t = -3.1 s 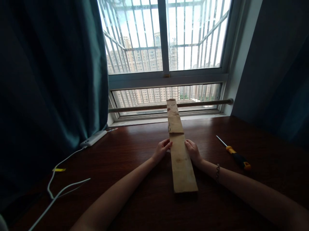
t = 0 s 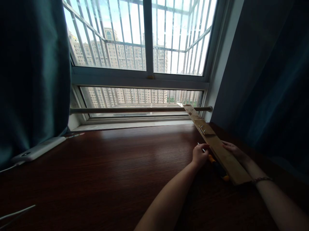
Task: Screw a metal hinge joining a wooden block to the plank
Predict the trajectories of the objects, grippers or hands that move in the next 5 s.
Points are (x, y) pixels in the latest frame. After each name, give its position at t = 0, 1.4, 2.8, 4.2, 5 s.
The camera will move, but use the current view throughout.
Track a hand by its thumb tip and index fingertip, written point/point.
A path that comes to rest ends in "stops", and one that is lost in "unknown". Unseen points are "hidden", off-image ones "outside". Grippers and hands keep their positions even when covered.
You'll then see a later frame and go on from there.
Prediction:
yellow and black screwdriver: (214, 164) (208, 157) (205, 160) (201, 158) (200, 158)
left hand: (207, 151)/(211, 146) (214, 179)/(214, 175) (215, 183)/(213, 181) (212, 179)/(210, 176) (214, 182)/(212, 179)
right hand: (222, 146)/(216, 142) (204, 151)/(203, 150) (204, 162)/(207, 162) (204, 159)/(202, 158) (203, 161)/(201, 158)

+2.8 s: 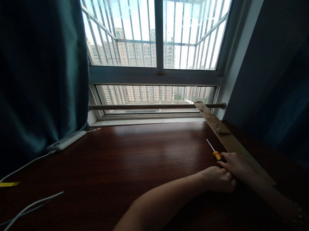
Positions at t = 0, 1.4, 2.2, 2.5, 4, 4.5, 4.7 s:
yellow and black screwdriver: (220, 158) (216, 156) (215, 156) (215, 155) (215, 163) stops
left hand: (232, 182)/(230, 180) (229, 178)/(226, 176) (232, 181)/(229, 178) (232, 182)/(228, 178) (168, 212)/(159, 169) (172, 219)/(179, 201) (170, 203)/(176, 195)
right hand: (218, 161)/(221, 161) (218, 158)/(216, 156) (217, 159)/(215, 156) (217, 160)/(214, 154) (159, 230)/(153, 182) outside/(142, 205) (151, 224)/(142, 201)

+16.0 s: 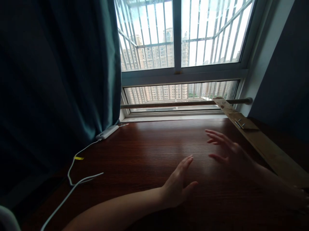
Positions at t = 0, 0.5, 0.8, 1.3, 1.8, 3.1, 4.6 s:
long wooden plank: (257, 138) (257, 138) (261, 137) (260, 137) (249, 131) (188, 141) (189, 141)
small hinged wooden block: (247, 124) (247, 124) (250, 122) (250, 122) (242, 113) (185, 124) (185, 122)
left hand: (195, 186)/(193, 159) (217, 179)/(224, 165) (279, 152)/(273, 144) (282, 145)/(269, 140) (256, 147)/(249, 141) (187, 155)/(188, 147) (181, 128)/(178, 123)
right hand: (210, 155)/(207, 135) (273, 140)/(273, 141) (273, 141)/(271, 143) (274, 143)/(273, 147) (262, 139)/(257, 141) (195, 146)/(195, 147) (185, 136)/(188, 120)

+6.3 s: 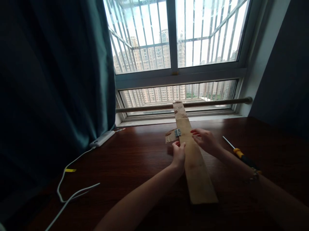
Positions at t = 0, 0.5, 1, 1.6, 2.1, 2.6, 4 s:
yellow and black screwdriver: (242, 157) (236, 150) (231, 144) (194, 97) (193, 109) (190, 111) (189, 113)
left hand: (184, 142)/(179, 141) (183, 143)/(182, 144) (177, 137)/(182, 139) (175, 132)/(181, 133) (176, 133)/(180, 133) (176, 134)/(180, 134) (173, 134)/(175, 140)

